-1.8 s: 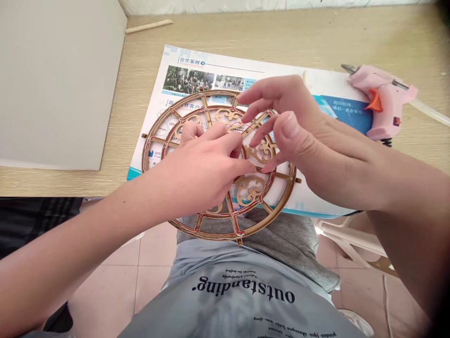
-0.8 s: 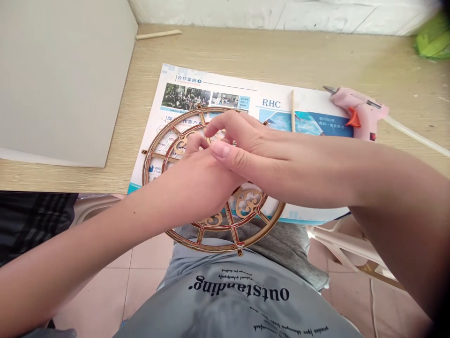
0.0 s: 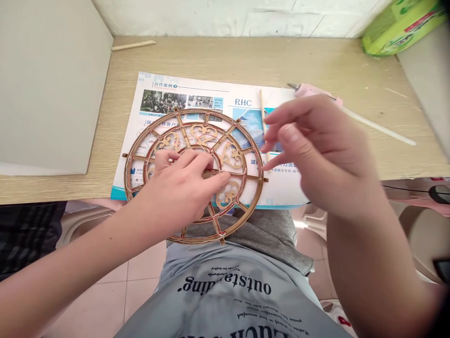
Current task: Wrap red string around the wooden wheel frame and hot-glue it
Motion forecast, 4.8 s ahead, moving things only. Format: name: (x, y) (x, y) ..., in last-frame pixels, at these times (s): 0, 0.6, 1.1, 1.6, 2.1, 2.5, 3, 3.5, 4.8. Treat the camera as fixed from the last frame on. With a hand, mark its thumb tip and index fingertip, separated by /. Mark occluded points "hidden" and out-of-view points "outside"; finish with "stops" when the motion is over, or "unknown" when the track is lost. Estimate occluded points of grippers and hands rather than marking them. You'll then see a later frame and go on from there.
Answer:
thin red string: (226, 173) (230, 172) (235, 170) (238, 173) stops
left hand: (206, 183)/(221, 181) (216, 178)/(224, 175) (232, 173)/(227, 174) (236, 171)/(226, 175) (224, 169)/(223, 180) stops
right hand: (279, 130)/(266, 129) (252, 177)/(237, 180) (247, 172)/(239, 174) (244, 170)/(241, 173) (249, 177)/(238, 179) (245, 187)/(236, 179) (264, 173)/(250, 165) (258, 175)/(245, 177) (257, 195)/(238, 182)

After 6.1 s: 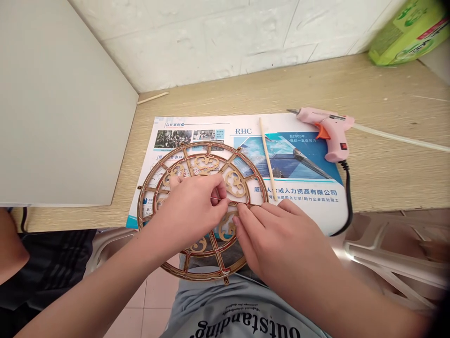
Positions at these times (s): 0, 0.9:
right hand: (245, 220)/(244, 229) (254, 220)/(244, 207)

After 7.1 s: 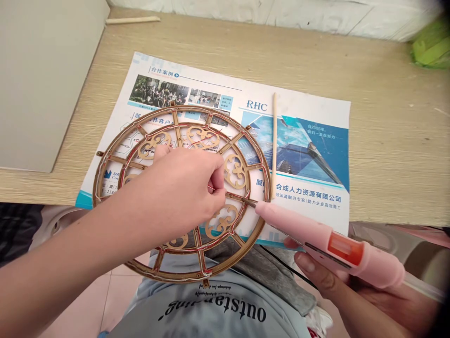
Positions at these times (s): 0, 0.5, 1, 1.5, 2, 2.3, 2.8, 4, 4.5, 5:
pink hot glue gun: hidden hidden (337, 243) (330, 223) (327, 222) (328, 222) (319, 230) (285, 251) (282, 259) (272, 259)

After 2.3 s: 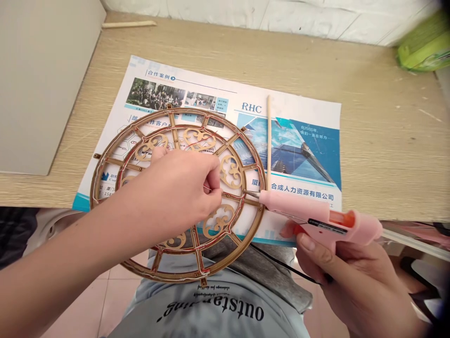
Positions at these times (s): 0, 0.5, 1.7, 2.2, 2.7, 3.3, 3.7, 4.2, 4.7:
pink hot glue gun: (320, 220) (312, 227) (280, 248) (276, 255) (267, 256) (267, 254) (286, 260) (272, 250) (284, 246)
right hand: (299, 234)/(293, 232) (283, 248)/(279, 227) (270, 258)/(251, 230) (270, 265)/(247, 234) (273, 261)/(251, 224) (271, 264)/(249, 230) (282, 268)/(259, 231) (271, 258)/(251, 233) (269, 256)/(256, 232)

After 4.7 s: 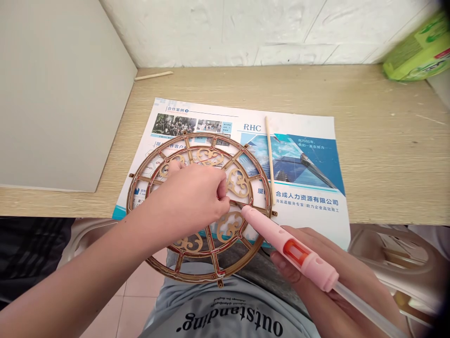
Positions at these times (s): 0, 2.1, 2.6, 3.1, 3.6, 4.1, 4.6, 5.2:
pink hot glue gun: (288, 244) hidden hidden (282, 238) (277, 238) (273, 242) (269, 235) (264, 231)
thin red string: (231, 202) (223, 200) (224, 200) (224, 201) (224, 200) (222, 201) (220, 200) (213, 197)
left hand: (221, 197)/(218, 204) (207, 195)/(218, 205) (203, 195)/(220, 208) (203, 195)/(216, 207) (202, 196)/(216, 207) (202, 195)/(216, 207) (202, 194)/(217, 207) (201, 191)/(205, 202)

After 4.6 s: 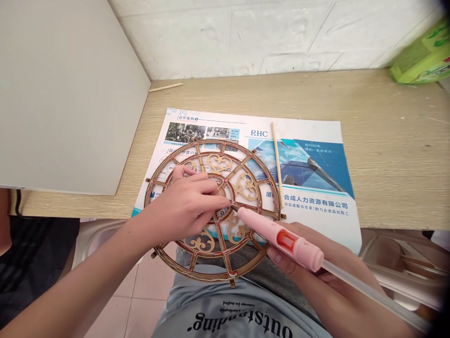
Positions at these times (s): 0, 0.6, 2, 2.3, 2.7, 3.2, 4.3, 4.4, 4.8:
pink hot glue gun: (280, 236) (276, 232) (276, 229) (271, 228) (272, 231) (267, 230) (275, 229) (274, 229) (277, 217)
thin red string: (231, 203) (225, 200) (216, 201) (216, 202) (217, 202) (227, 202) stops
left hand: (215, 197)/(228, 210) (213, 195)/(217, 205) (206, 196)/(205, 202) (205, 198)/(203, 203) (207, 199)/(202, 204) (215, 201)/(216, 209) (215, 201)/(223, 209) (214, 203)/(223, 209) (213, 207)/(222, 208)
right hand: (270, 243)/(252, 227) (266, 241)/(247, 216) (265, 241)/(249, 214) (261, 245)/(249, 220) (260, 249)/(247, 217) (257, 241)/(244, 216) (263, 240)/(250, 219) (262, 239)/(249, 215) (264, 236)/(253, 216)

